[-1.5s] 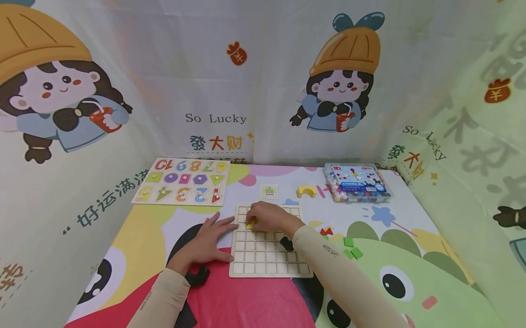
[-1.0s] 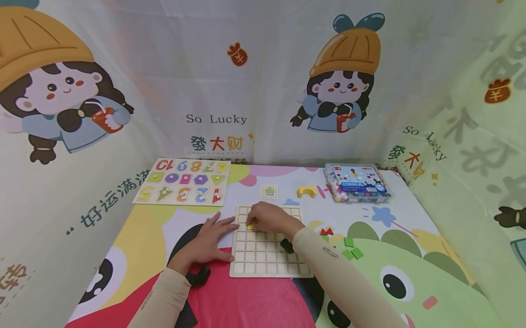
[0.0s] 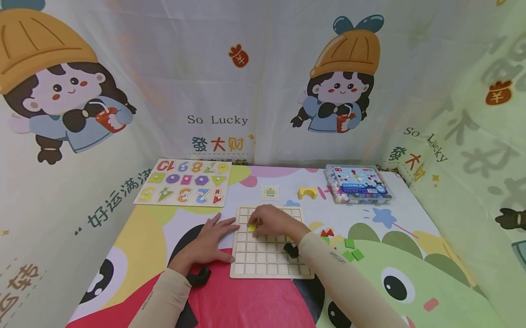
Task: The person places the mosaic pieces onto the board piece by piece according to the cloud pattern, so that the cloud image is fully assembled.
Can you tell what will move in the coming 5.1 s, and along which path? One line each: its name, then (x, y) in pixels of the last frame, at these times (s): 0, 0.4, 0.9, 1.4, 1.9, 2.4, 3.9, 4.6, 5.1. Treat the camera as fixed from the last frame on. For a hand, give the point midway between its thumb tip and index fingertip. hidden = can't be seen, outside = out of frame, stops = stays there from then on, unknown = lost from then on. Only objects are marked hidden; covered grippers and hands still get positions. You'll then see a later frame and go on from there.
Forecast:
yellow quarter-circle tile: hidden (313, 244) (313, 244) (313, 245) (314, 244) (312, 243) (250, 234) stops
right hand: (250, 233) (270, 229) (310, 247) (312, 250) (314, 249) (312, 246) (251, 240) stops

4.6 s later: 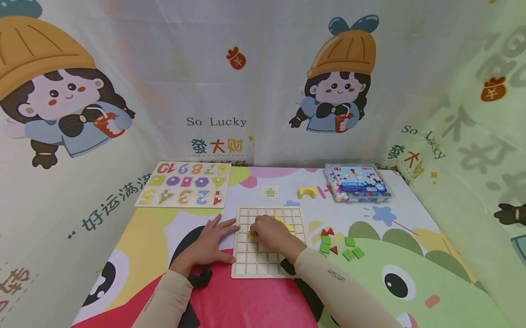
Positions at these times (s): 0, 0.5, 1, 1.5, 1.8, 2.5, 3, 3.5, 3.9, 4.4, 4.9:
green square tile: (321, 257) (321, 257) (321, 257) (321, 257) (321, 257) (320, 254) (316, 249) (299, 232) (279, 223) (262, 227) (261, 228)
right hand: (252, 241) (253, 242) (289, 246) (312, 245) (322, 255) (322, 261) (316, 253) (298, 236) (278, 226) (260, 230) (258, 231)

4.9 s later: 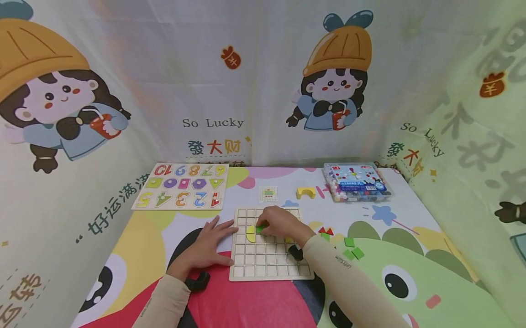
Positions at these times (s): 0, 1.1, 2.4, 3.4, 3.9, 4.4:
green square tile: (325, 237) (325, 237) (325, 238) (323, 237) (295, 228) (277, 228)
right hand: (257, 232) (265, 229) (330, 243) (324, 240) (296, 230) (274, 231)

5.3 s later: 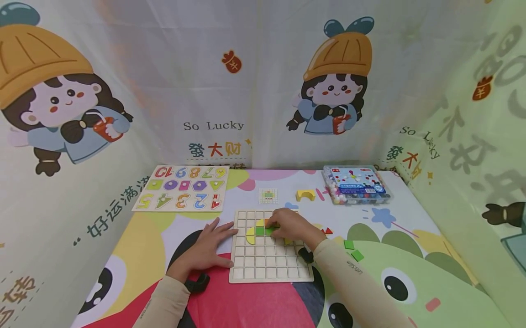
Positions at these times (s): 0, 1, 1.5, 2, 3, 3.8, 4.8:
green square tile: (321, 247) (321, 247) (321, 247) (321, 247) (320, 246) (293, 230) (279, 231)
right hand: (267, 235) (273, 236) (307, 241) (323, 250) (321, 250) (293, 233) (279, 233)

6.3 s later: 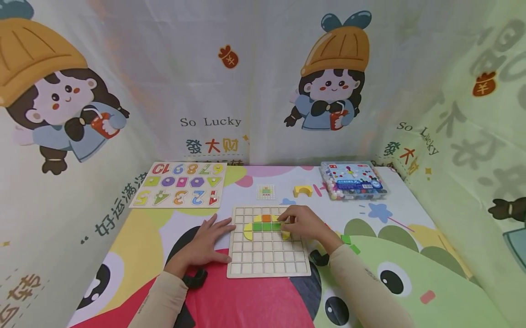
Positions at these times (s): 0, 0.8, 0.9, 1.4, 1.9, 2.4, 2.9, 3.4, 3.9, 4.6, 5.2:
green square tile: (346, 239) (346, 238) (346, 238) (345, 238) (345, 237) (332, 230) (287, 228) (265, 231) (258, 233) stops
right hand: (280, 228) (335, 234) (339, 235) (347, 242) (346, 241) (332, 234) (285, 233) (262, 237) (255, 240) (254, 241) (264, 239)

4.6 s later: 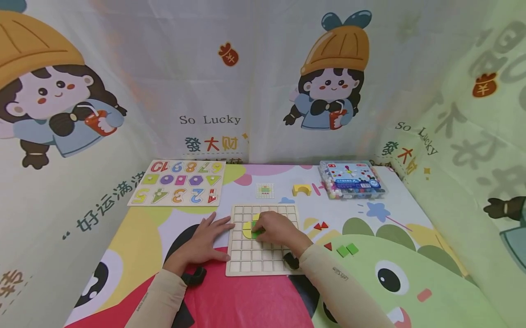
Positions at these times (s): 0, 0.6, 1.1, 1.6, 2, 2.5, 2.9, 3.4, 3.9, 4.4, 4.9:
green square tile: (342, 251) (342, 251) (342, 250) (342, 249) (342, 249) (339, 245) (340, 242) (317, 233) (282, 231) (270, 232) (267, 233)
right hand: (254, 240) (264, 238) (308, 239) (333, 247) (343, 255) (342, 250) (340, 248) (318, 237) (280, 236) (268, 238) (265, 239)

